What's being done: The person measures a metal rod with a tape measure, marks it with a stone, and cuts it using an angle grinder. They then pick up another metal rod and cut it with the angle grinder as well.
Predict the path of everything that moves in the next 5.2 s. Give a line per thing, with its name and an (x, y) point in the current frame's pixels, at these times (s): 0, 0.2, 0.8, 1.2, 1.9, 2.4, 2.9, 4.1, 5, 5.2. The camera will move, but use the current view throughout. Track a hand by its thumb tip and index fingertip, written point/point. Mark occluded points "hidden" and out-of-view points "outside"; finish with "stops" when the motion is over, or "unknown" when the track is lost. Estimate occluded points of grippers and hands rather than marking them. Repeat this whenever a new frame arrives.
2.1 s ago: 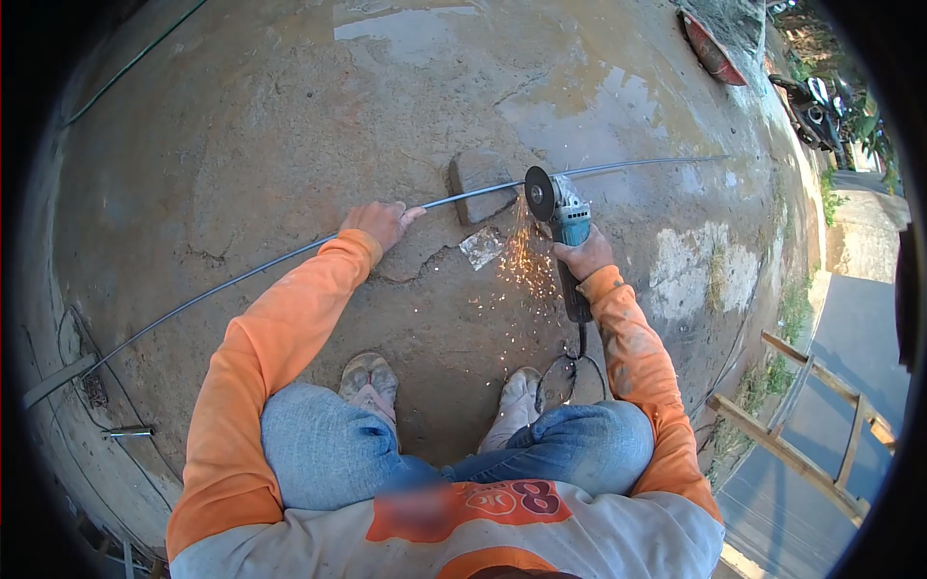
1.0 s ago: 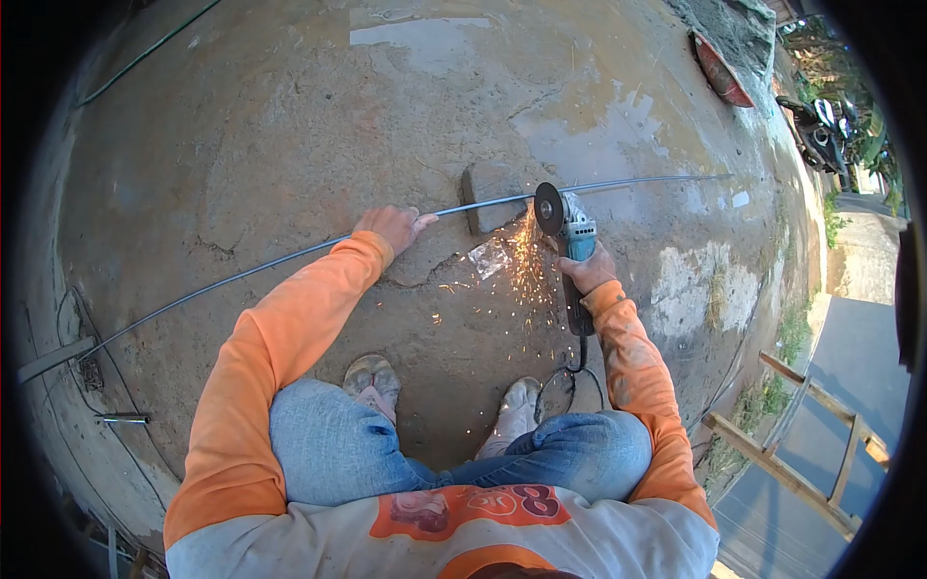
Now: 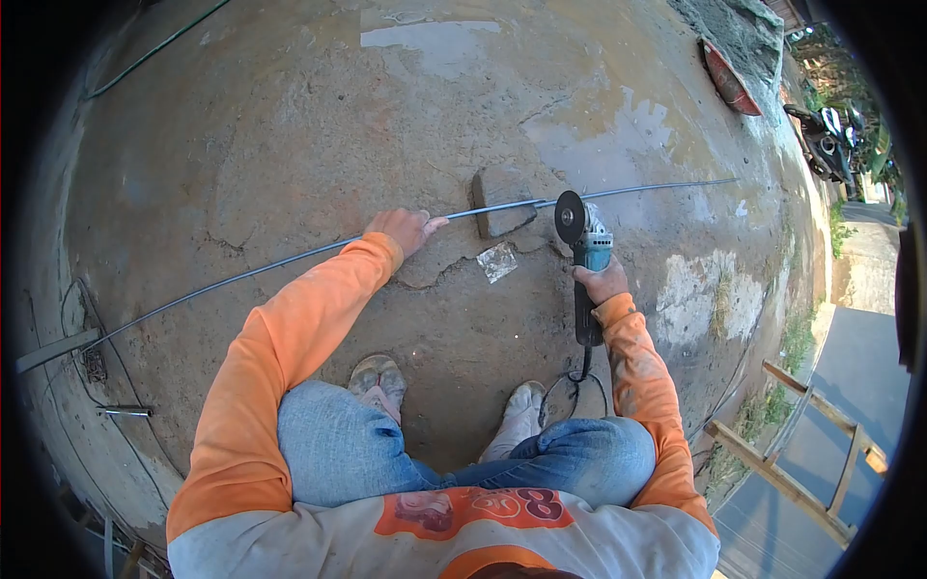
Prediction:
teal angle grinder: (594, 252) (620, 256) (643, 300) (641, 377) (666, 379) (668, 372) stops
long metal rod: (307, 253) (305, 254) (294, 263) (316, 239) (300, 232) (287, 239) (295, 247) (250, 226) (542, 175) (617, 192)
thin dark metal rod: hidden hidden (679, 455) (679, 455) (679, 455) (679, 455) (679, 455) (619, 498) (735, 435) (744, 415)
left hand: (441, 222)/(415, 228) (443, 222)/(418, 228) (355, 239)/(336, 240) (304, 255)/(279, 251) (300, 248)/(270, 241) (292, 248)/(269, 247) (295, 252)/(277, 252) (243, 253)/(233, 244) (541, 181)/(529, 165) (592, 215)/(608, 187)
right hand: (575, 268)/(597, 259) (601, 269)/(624, 260) (639, 299)/(637, 296) (655, 373)/(642, 366) (675, 369)/(667, 372) (675, 365)/(671, 372) (679, 368)/(681, 387) (535, 535)/(530, 537) (686, 471)/(684, 475) (724, 427)/(727, 431)

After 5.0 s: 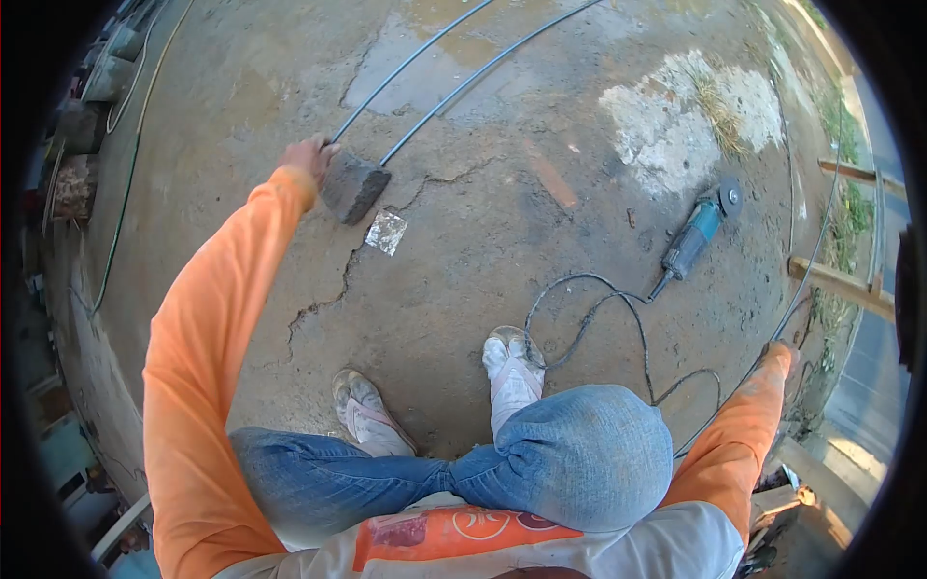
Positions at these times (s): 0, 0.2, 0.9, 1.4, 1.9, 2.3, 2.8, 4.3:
long metal rod: (336, 140) (383, 94) (239, 298) (241, 291) (326, 153) (262, 244) (275, 250) (287, 243)
short metal rod: (485, 67) (485, 67) (485, 67) (485, 67) (485, 67) (485, 67) (488, 63) (514, 41)
thin dark metal rod: (801, 289) (748, 274) (748, 274) (745, 348) (793, 289) (772, 268) stops
left hand: (333, 147)/(322, 142) (376, 137)/(369, 100) (225, 347)/(216, 344) (224, 345)/(216, 343) (308, 171)/(302, 163) (266, 258)/(251, 243) (266, 257)/(266, 270) (274, 259)/(273, 273)
right hand: (782, 343)/(782, 348) (800, 269)/(806, 273) (698, 270)/(705, 277) (641, 462)/(643, 466) (766, 338)/(767, 344) (596, 150)/(604, 153) (442, 94)/(462, 101) (483, 50)/(473, 64)

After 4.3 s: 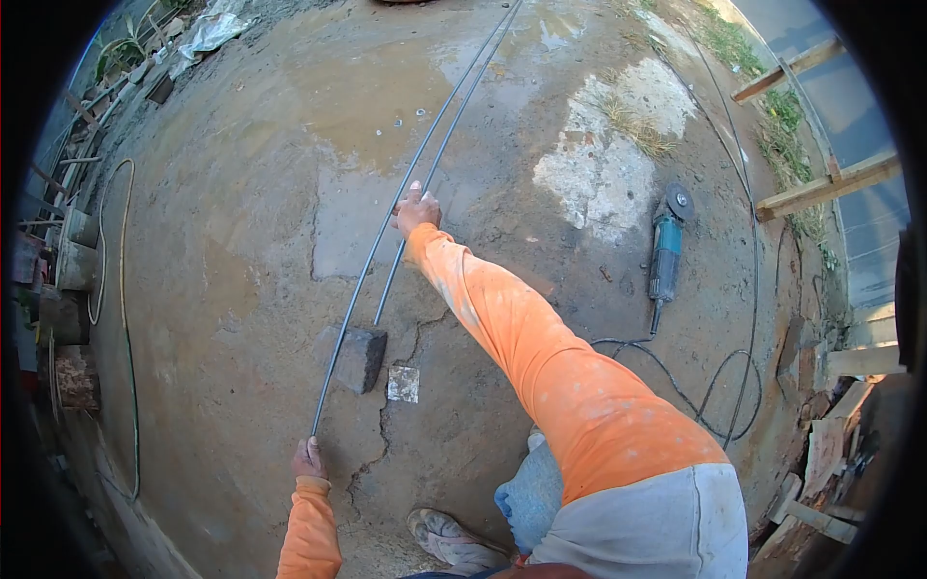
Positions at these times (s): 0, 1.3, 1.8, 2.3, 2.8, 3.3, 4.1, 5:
long metal rod: (317, 420) (315, 425) (323, 382) (338, 351) (336, 357) (337, 361) (313, 435) (343, 368)
short metal rod: (437, 159) (420, 180) (431, 172) (433, 171) (432, 174) (450, 183) (605, 185) (605, 185)
left hand: (312, 438)/(315, 449) (312, 439)/(312, 448) (359, 400)/(302, 359) (371, 374)/(324, 326) (369, 378)/(326, 326) (370, 379)/(317, 332) (327, 434)/(306, 421) outside
right hand: (416, 184)/(412, 198) (401, 183)/(397, 200) (404, 184)/(404, 201) (406, 185)/(405, 202) (406, 185)/(405, 201) (440, 181)/(437, 197) (682, 333)/(602, 325) (699, 470)/(689, 448)

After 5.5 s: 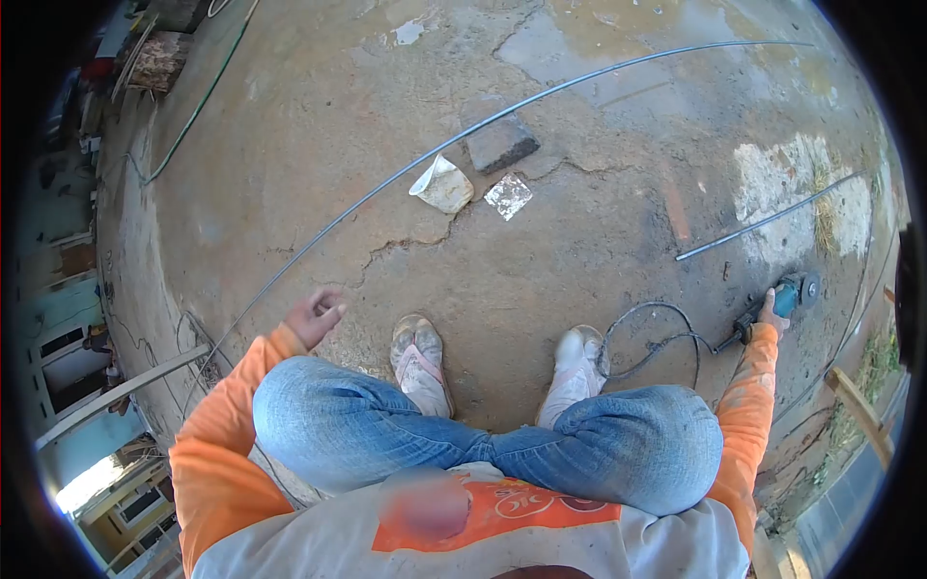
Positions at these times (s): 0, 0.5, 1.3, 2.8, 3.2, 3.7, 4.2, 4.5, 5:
teal angle grinder: (782, 301) (788, 300) (793, 304) (685, 202) (692, 201) (685, 232) (695, 238) (688, 236) (662, 174)
crumpled white wrapper: (442, 185) (450, 181) (467, 206) hidden hidden hidden hidden hidden hidden
left hand: (348, 315)/(342, 297) (449, 185)/(432, 180) (467, 184)/(448, 183) (620, 254)/(694, 278) (670, 306)/(668, 260) (664, 308)/(665, 279) (671, 317)/(677, 270) (669, 318)/(671, 273) (654, 272)/(635, 231)
right hand: (769, 290)/(784, 322) (767, 293)/(779, 323) (772, 294)/(784, 326) (741, 296)/(689, 225) (697, 210)/(696, 187) (728, 233)/(690, 211) (742, 240)/(690, 211) (733, 235)/(683, 211) (643, 177)/(647, 173)

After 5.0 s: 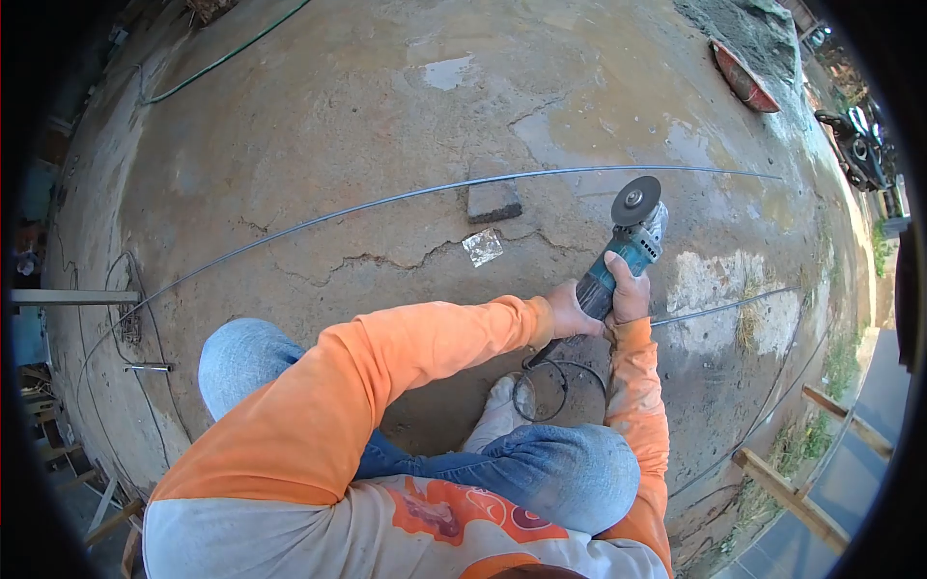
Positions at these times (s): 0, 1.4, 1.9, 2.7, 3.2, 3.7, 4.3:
teal angle grinder: (623, 255) (559, 206) stops
long metal rod: (403, 195) (380, 210) stops
left hand: (600, 327)/(588, 296) (402, 195)/(391, 201) stops
right hand: (610, 253)/(612, 251) (543, 224)/(574, 216) stops

